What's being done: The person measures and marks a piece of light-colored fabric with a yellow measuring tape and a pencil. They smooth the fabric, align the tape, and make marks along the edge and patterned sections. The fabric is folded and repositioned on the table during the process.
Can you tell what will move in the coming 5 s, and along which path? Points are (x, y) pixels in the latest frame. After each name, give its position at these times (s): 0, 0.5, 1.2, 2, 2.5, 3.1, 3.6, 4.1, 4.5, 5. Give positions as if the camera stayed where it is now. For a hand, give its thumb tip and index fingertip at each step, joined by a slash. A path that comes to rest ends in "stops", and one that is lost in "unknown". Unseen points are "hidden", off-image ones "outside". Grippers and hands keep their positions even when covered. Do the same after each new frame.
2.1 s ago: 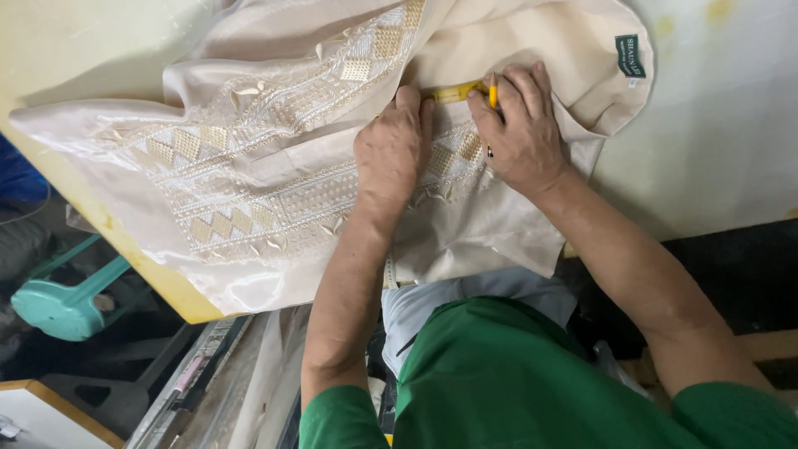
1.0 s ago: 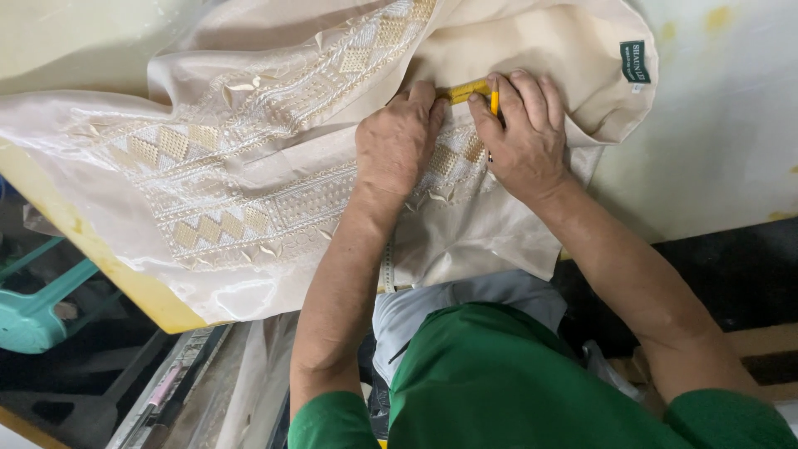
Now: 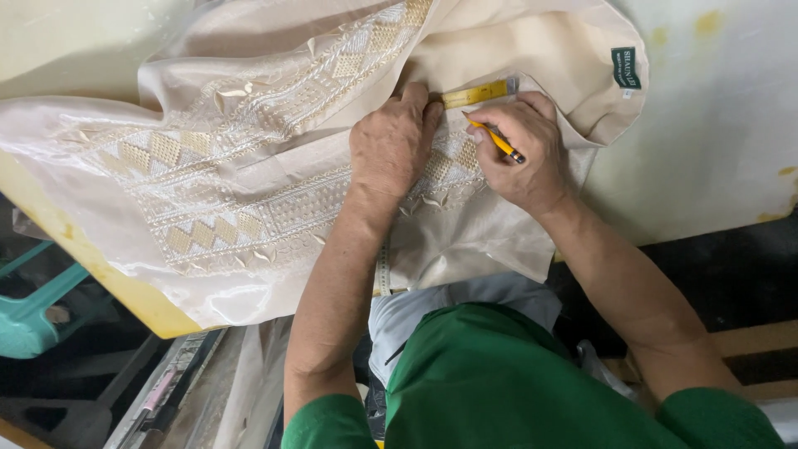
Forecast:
cream embroidered shirt: (337, 152) (337, 152) (337, 152) (337, 152) (316, 164) (232, 150) (248, 126) (231, 154) (263, 156) (246, 117)
yellow measuring tape: (469, 96) (468, 96) (459, 75) (315, 234) (231, 238) (326, 275) (343, 268) (365, 259) (425, 247) (377, 229)
yellow pencil: (497, 141) (492, 138) (491, 136) (627, 215) (590, 153) (578, 303) (556, 259) (531, 233) (492, 228) (550, 303)
left hand: (438, 107)/(417, 110) (437, 106)/(416, 110) (434, 98)/(410, 107) (320, 275)/(308, 252) (292, 241)/(255, 230) (360, 300)/(350, 292) (438, 276)/(423, 272) (378, 293)/(381, 282) (448, 308)/(432, 266) (379, 265)/(386, 243)
right hand: (485, 131)/(473, 121) (477, 127)/(466, 115) (479, 126)/(467, 113) (616, 183)/(598, 149) (541, 146)/(605, 112) (550, 295)/(590, 286) (539, 262)/(546, 250) (503, 238)/(512, 209) (482, 229)/(494, 245) (533, 291)/(531, 286)

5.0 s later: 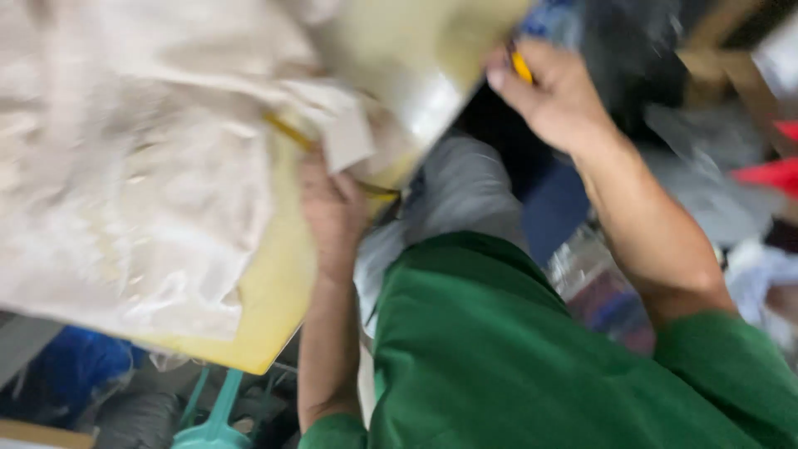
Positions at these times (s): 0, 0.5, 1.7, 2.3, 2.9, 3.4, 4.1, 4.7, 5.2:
cream embroidered shirt: (150, 137) (151, 166) (160, 212) (171, 206) (191, 219) (203, 222) (204, 220) (210, 229) (210, 229)
yellow measuring tape: (293, 133) (299, 147) (335, 195) (375, 135) (381, 228) (304, 191) (305, 202) (326, 195) (325, 195)
yellow pencil: (520, 65) (406, 83) (393, 132) (484, 70) (412, 191) (389, 188) (400, 189) (387, 181) (387, 178)
left hand: (328, 168)/(315, 143) (343, 162)/(322, 135) (375, 191)/(361, 175) (394, 173)/(391, 152) (347, 192)/(323, 188) (337, 201)/(318, 189) (326, 209)/(312, 195) (352, 203)/(345, 193) (352, 204)/(345, 194)
right hand: (492, 68)/(487, 67) (391, 92)/(400, 107) (388, 143)/(382, 134) (465, 95)/(438, 106) (388, 197)/(367, 193) (374, 194)/(356, 200) (384, 197)/(364, 200) (380, 193)/(370, 193) (380, 189)/(372, 190)

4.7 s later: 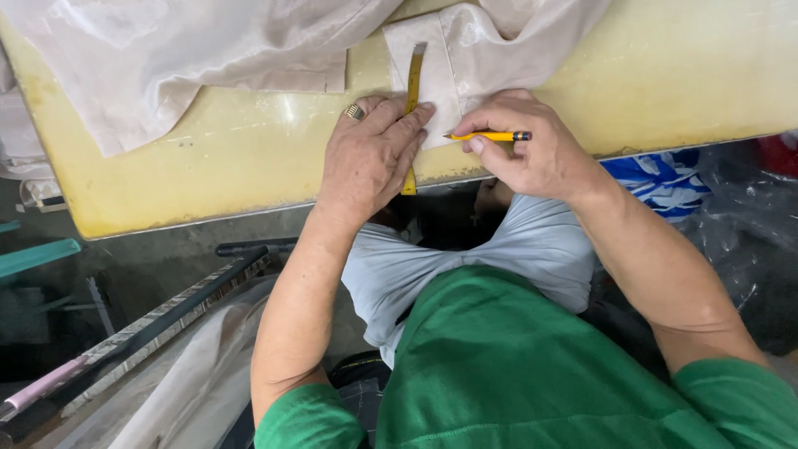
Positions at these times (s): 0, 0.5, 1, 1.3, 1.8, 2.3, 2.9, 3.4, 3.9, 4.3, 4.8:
yellow measuring tape: (413, 90) (412, 88) (412, 88) (411, 90) (430, 81) (442, 115) stops
yellow pencil: (490, 136) (487, 138) (484, 139) (498, 132) (496, 166) (513, 144) (506, 140) (503, 131) (492, 131) stops
left hand: (425, 128)/(430, 111) (423, 129)/(429, 110) (424, 130)/(433, 108) (418, 133)/(434, 103) (434, 123)/(444, 89) (450, 150)/(436, 96) (461, 160)/(439, 103) stops
right hand: (468, 142)/(458, 133) (467, 143)/(458, 135) (462, 143)/(455, 137) (475, 132)/(461, 125) (474, 153)/(457, 140) (493, 138)/(473, 134) (488, 134)/(469, 128) (485, 129)/(471, 126) (474, 128)/(463, 124) (472, 125)/(462, 118) (470, 123)/(460, 116)

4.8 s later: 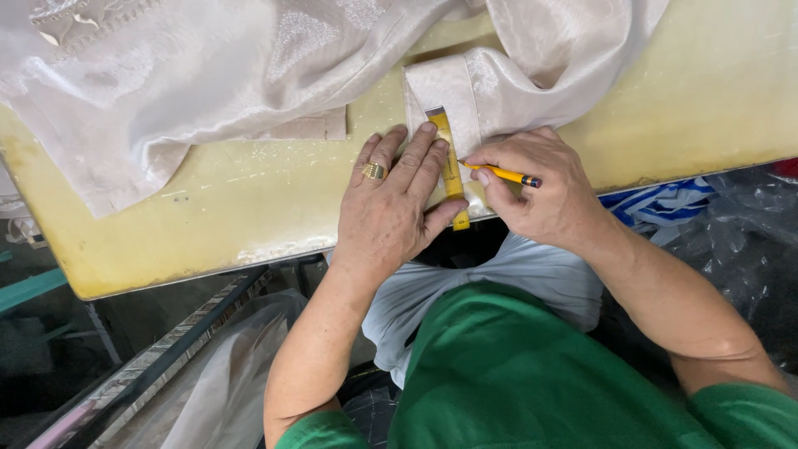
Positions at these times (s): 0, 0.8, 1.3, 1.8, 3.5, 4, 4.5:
cream embroidered shirt: (237, 62) (237, 62) (237, 62) outside outside outside hidden
yellow measuring tape: (450, 165) (442, 178) (441, 182) hidden (436, 85) outside (189, 203)
yellow pencil: (503, 173) (501, 172) (530, 208) (616, 197) outside hidden hidden
left hand: (470, 202)/(442, 143) (464, 200)/(427, 149) (458, 198)/(432, 163) (292, 226)/(267, 186) outside outside outside/(85, 13)
right hand: (480, 169)/(470, 162) (480, 166)/(472, 161) (502, 190)/(477, 163) (566, 191)/(608, 138) outside unknown

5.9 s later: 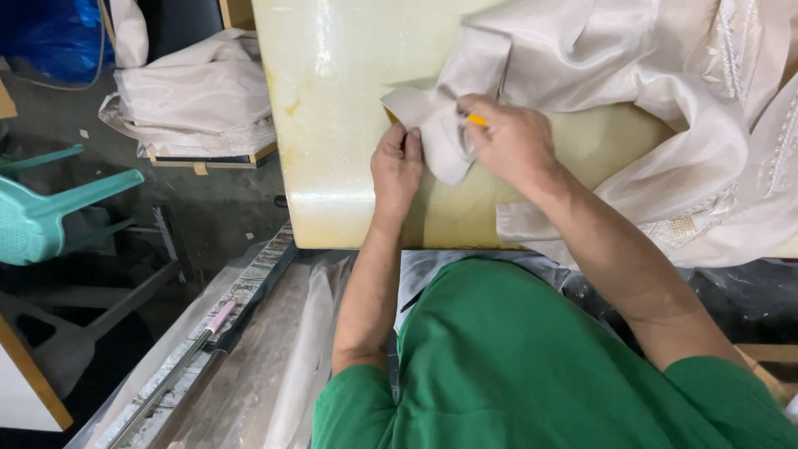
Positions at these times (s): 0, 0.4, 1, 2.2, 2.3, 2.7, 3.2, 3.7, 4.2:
cream embroidered shirt: (680, 112) (661, 100) (662, 87) (678, 86) (678, 88) (674, 85) (660, 85) (667, 74) (661, 78)
yellow measuring tape: (391, 117) hidden hidden (385, 182) (380, 189) (393, 200) (424, 121) hidden hidden
yellow pencil: (474, 118) (433, 148) (499, 118) (504, 148) (513, 148) (527, 148) (472, 147) (440, 108) (446, 52)
left hand: (415, 130)/(417, 139) (406, 142)/(404, 126) (415, 137)/(401, 119) (411, 102)/(422, 103) (415, 117)/(422, 109) (417, 145)/(425, 132) (419, 150)/(425, 149) (456, 173)/(438, 143) (456, 165)/(437, 136)
right hand: (471, 124)/(462, 106) (442, 147)/(433, 131) (510, 124)/(511, 116) (491, 151)/(485, 154) (498, 150)/(493, 153) (509, 147)/(501, 154) (477, 152)/(463, 136) (444, 120)/(450, 120) (450, 63)/(456, 77)

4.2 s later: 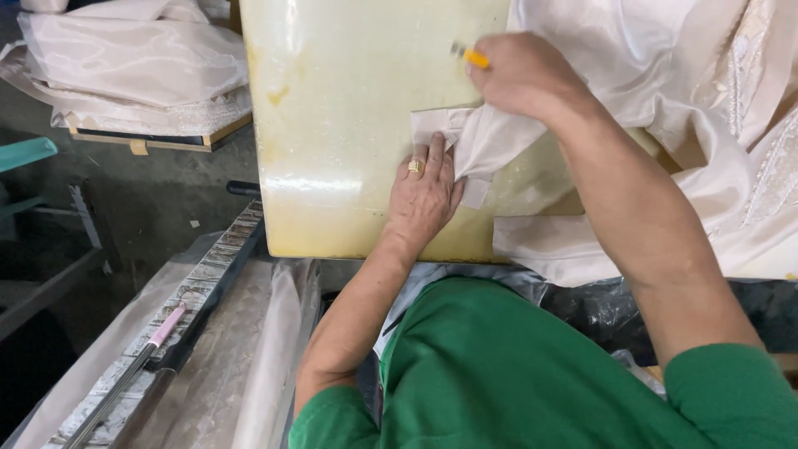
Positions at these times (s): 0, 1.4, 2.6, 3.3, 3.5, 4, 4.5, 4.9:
cream embroidered shirt: (686, 112) (638, 95) stops
yellow measuring tape: hidden hidden (423, 161) (431, 132) (416, 195) (429, 173) stops
yellow pencil: (473, 56) (457, 139) (469, 147) (456, 151) (460, 147) (471, 131) stops
left hand: (464, 178)/(447, 146) (463, 183)/(447, 153) (415, 162)/(416, 129) (427, 158)/(425, 150) (432, 144)/(438, 120) (440, 142)/(421, 100) stops
right hand: (477, 70)/(480, 85) (444, 134)/(438, 120) (458, 140)/(445, 118) (442, 139)/(433, 116) (445, 135)/(438, 115) (457, 128)/(451, 115) (453, 129)/(448, 120) (452, 130)/(448, 126)

